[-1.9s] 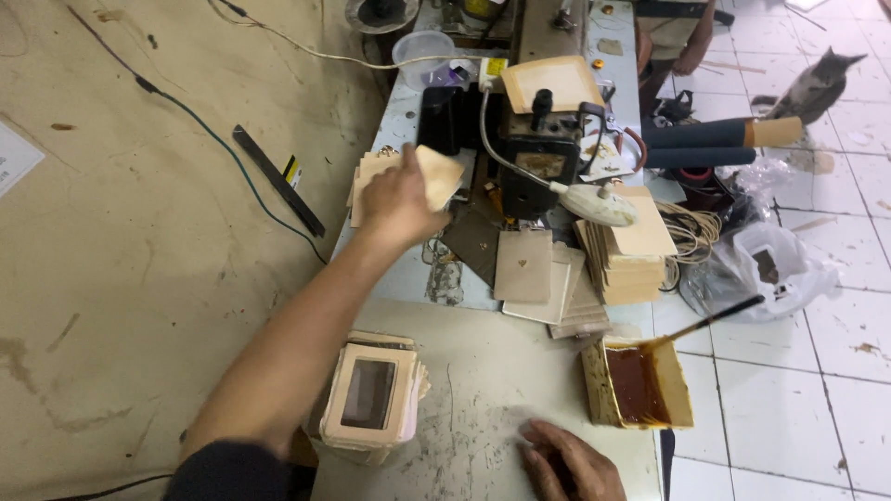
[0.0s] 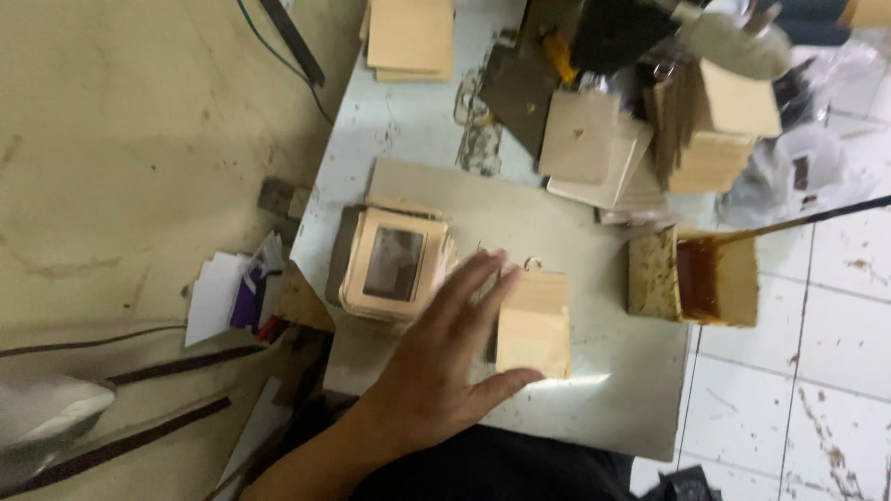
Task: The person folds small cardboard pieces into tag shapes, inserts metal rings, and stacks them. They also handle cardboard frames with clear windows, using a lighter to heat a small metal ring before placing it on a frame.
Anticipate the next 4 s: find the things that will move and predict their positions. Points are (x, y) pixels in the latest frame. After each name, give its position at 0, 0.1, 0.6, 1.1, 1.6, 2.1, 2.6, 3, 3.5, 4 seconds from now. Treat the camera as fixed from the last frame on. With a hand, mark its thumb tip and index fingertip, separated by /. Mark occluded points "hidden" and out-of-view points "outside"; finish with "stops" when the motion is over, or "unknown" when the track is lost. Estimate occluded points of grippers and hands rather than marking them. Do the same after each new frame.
plain tan rectangular panel: hidden hidden (530, 450) (529, 392) (535, 386) (535, 385) (532, 383) (533, 381) stops
left hand: (532, 378)/(517, 277) (538, 398)/(489, 287) (524, 435)/(516, 431) (496, 378)/(491, 375) (501, 364)/(494, 379) (501, 370)/(487, 380) (498, 367)/(483, 378) (498, 365)/(484, 377) (502, 366)/(488, 381) (502, 367)/(487, 383)

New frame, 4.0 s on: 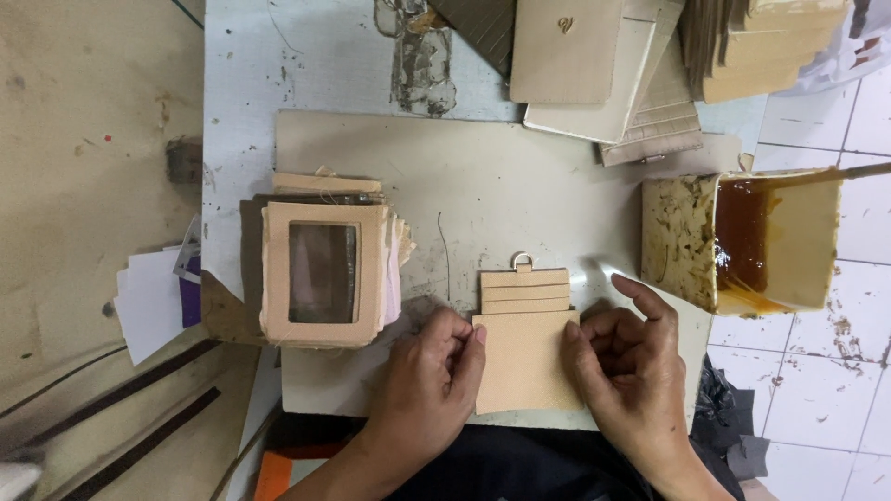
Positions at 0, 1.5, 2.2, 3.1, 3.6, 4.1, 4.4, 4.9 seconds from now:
tan slotted tag with metal ring: (525, 294) (525, 294) (522, 309) (515, 328) (539, 287) (538, 275) stops
plain tan rectangular panel: (526, 362) (528, 360) (532, 367) (532, 378) (547, 362) (540, 353) stops
left hand: (484, 335)/(468, 356) (485, 332)/(462, 313) (477, 336)/(463, 315) (480, 341)/(461, 324) (481, 344)/(475, 327) (477, 340)/(479, 313) (475, 338)/(478, 317) (478, 331)/(480, 310)
right hand: (572, 336)/(617, 283) (570, 339)/(627, 275) (577, 363)/(648, 292) (589, 378)/(661, 305) (606, 306)/(631, 233) (603, 290)/(627, 226) (604, 295)/(629, 231) (607, 304)/(633, 237)

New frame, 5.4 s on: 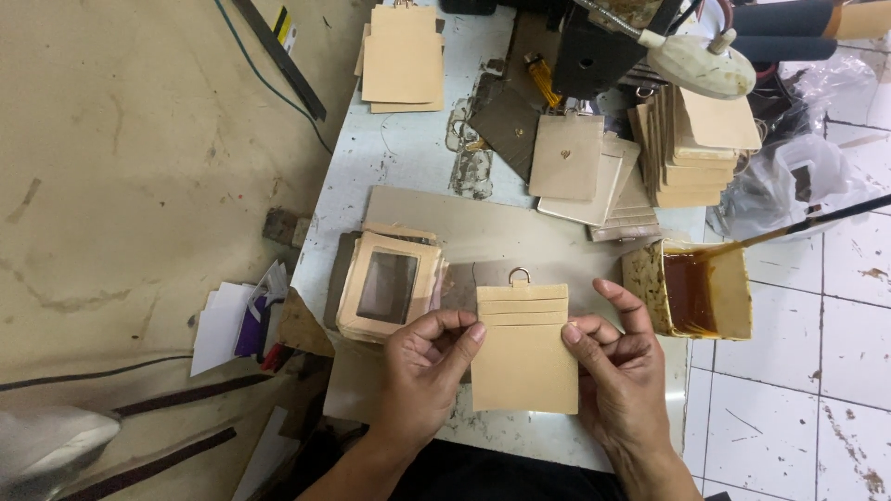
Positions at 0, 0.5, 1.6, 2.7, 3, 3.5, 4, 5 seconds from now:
tan slotted tag with metal ring: (523, 309) (528, 299) (521, 282) (510, 278) (506, 277) (486, 270) (514, 262) (414, 49)
plain tan rectangular panel: (525, 367) (523, 362) (522, 343) (514, 330) (512, 326) (501, 300) (525, 299) (423, 94)
left hand: (482, 331)/(482, 324) (480, 334)/(477, 307) (508, 356)/(473, 302) (458, 357)/(455, 312) (487, 369)/(489, 304) (483, 322)/(488, 318) (466, 282)/(455, 229) (463, 70)/(361, 8)
right hand: (571, 331)/(598, 287) (578, 328)/(602, 282) (541, 365)/(602, 279) (453, 327)/(465, 246) (550, 310)/(571, 236) (534, 336)/(526, 292) (565, 334)/(552, 286) (506, 323)/(510, 284)

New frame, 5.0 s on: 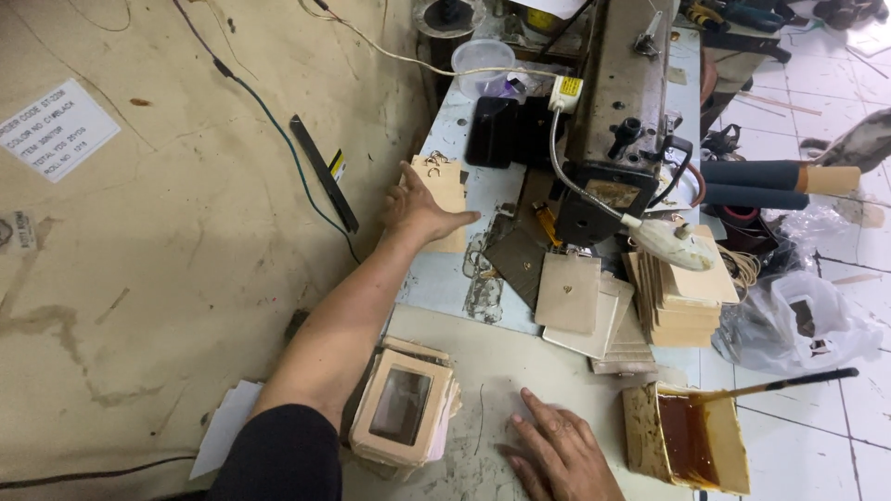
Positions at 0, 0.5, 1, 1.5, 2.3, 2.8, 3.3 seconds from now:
left hand: (480, 215)/(400, 163) (464, 191)/(389, 151) (458, 189)/(403, 176) (417, 172)/(388, 146) (471, 407)/(477, 384) (550, 412)/(549, 383) (484, 213)/(418, 172)
right hand: (510, 458)/(515, 417) (513, 457)/(516, 417) (512, 453)/(519, 415) (512, 462)/(513, 418) outside outside outside/(587, 500)

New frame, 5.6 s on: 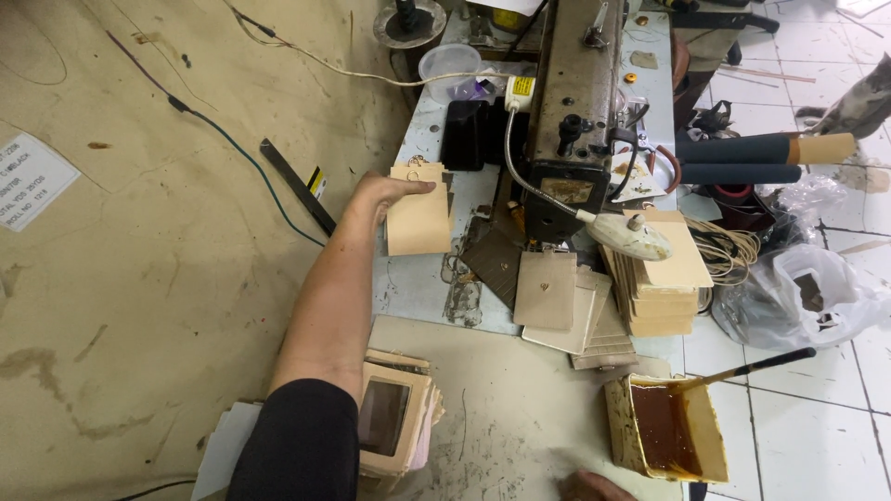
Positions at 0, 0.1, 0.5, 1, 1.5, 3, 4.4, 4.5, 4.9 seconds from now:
stack of tan tags with rings: (418, 213) (417, 214) (425, 210) (515, 286) (556, 295) (557, 340) stops
tan ring tag with cream lining: hidden hidden hidden hidden (584, 256) (587, 265) (547, 378) (545, 371) (564, 316)
left hand: (418, 192)/(392, 188) (438, 187)/(378, 182) (450, 193)/(404, 165) (519, 304)/(538, 279) (595, 316)/(580, 256) (610, 292)/(566, 248) (518, 404)/(497, 367) (520, 396)/(503, 357) (550, 339)/(524, 296)

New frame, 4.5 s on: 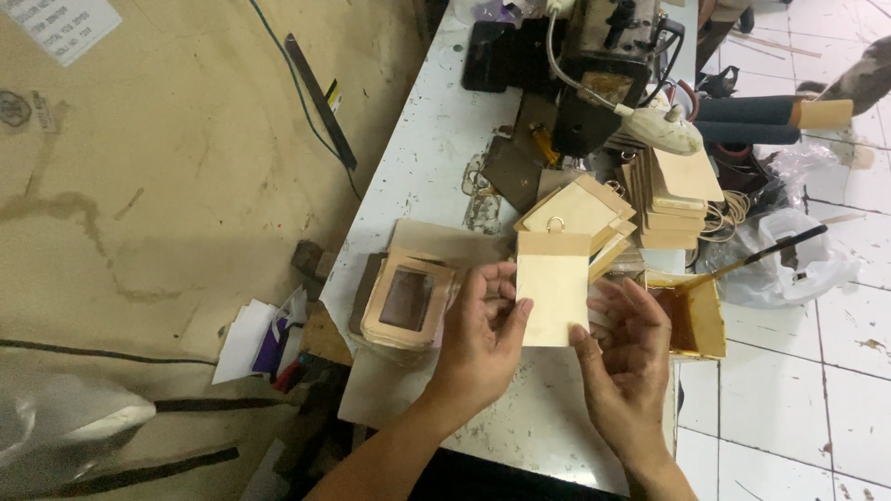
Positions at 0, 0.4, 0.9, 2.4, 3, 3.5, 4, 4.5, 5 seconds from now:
tan ring tag with cream lining: (553, 288) (575, 241) (563, 250) stops
tan frame with clear window: (406, 299) (406, 299) (402, 316) (530, 403) (528, 418) (533, 411) (533, 431) (504, 439) (495, 441)
left hand: (529, 306)/(514, 270) (560, 258)/(536, 218) (400, 301)/(406, 287) (539, 413)/(536, 400) (529, 405)/(532, 395) (529, 411)/(536, 399) (534, 415)/(535, 402) (528, 409)/(529, 399) (523, 409)/(523, 396)
right hand: (577, 334)/(625, 285) (590, 350)/(638, 297) (623, 399)/(657, 365) (555, 403)/(568, 322) (553, 386)/(568, 330) (566, 415)/(572, 328) (566, 408)/(580, 327) (555, 403)/(569, 319) (553, 397)/(566, 313)

